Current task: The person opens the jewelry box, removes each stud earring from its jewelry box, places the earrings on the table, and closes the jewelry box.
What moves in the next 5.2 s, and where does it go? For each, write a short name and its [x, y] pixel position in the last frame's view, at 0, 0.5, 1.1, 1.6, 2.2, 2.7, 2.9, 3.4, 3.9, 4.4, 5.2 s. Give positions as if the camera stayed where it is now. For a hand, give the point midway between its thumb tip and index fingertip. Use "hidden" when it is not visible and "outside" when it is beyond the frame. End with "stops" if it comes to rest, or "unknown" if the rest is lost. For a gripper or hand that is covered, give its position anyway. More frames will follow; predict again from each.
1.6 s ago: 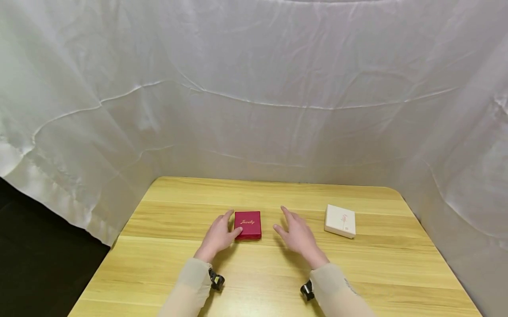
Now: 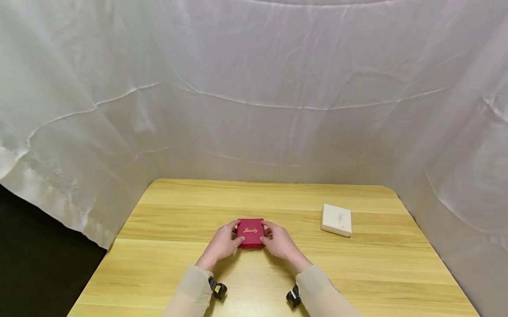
red jewelry box lid with gold lettering: [251, 232] [262, 241] [267, 246] stops
red jewelry box base with black insert: [251, 247] [262, 257] [267, 263] stops
left hand: [245, 228] [253, 237] [258, 244] [258, 244] [260, 248] [261, 248] [261, 247] [262, 246] [262, 247] [260, 248] [262, 252]
right hand: [262, 230] [274, 238] [279, 244] [280, 245] [275, 247] stops

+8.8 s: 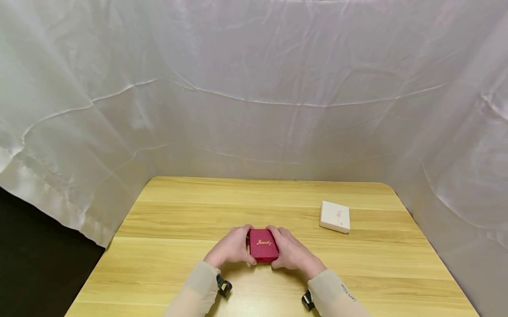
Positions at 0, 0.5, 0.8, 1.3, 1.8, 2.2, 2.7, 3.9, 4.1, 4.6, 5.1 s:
red jewelry box lid with gold lettering: [264, 243] [265, 243] [265, 243] [265, 242] [265, 242] [265, 241] [265, 240] [239, 218] [233, 216] [225, 211] [224, 210]
red jewelry box base with black insert: [264, 261] [265, 261] [265, 260] [265, 260] [266, 260] [266, 260] [266, 259] [264, 247] stops
left hand: [258, 248] [258, 247] [259, 247] [259, 245] [259, 245] [260, 245] [259, 240] [232, 220] [227, 217] [218, 212] [215, 210]

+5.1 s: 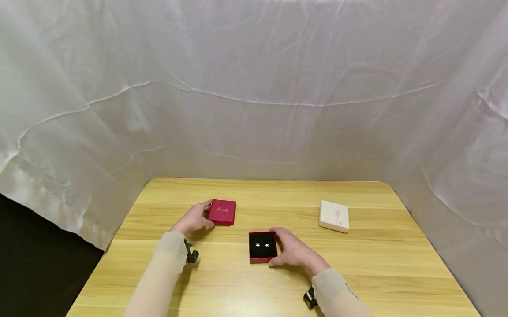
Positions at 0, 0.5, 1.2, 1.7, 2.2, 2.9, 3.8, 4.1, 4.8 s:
star stud earring: [257, 245] [257, 245] [257, 245] [257, 245] [257, 245] [257, 245] [256, 245] [255, 244] [217, 238]
left hand: [214, 211] [215, 212] [224, 222] [246, 237] [258, 243] [259, 245] [257, 247] [256, 244] [218, 237]

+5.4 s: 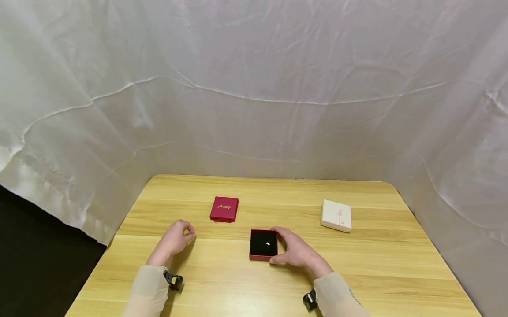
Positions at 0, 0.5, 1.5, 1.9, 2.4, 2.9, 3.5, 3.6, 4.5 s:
left hand: [196, 236] [193, 236] [201, 225] [236, 230] [262, 239] [268, 243] stops

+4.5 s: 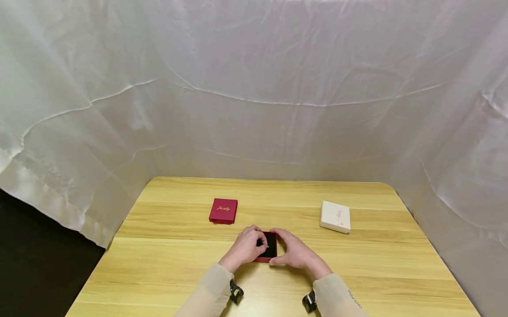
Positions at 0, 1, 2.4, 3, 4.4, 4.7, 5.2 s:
star stud earring: [267, 247] [223, 236] [186, 239] [187, 240] hidden hidden hidden
left hand: [267, 247] [224, 236] [187, 240] [187, 241] [208, 217] [218, 211] [225, 210]

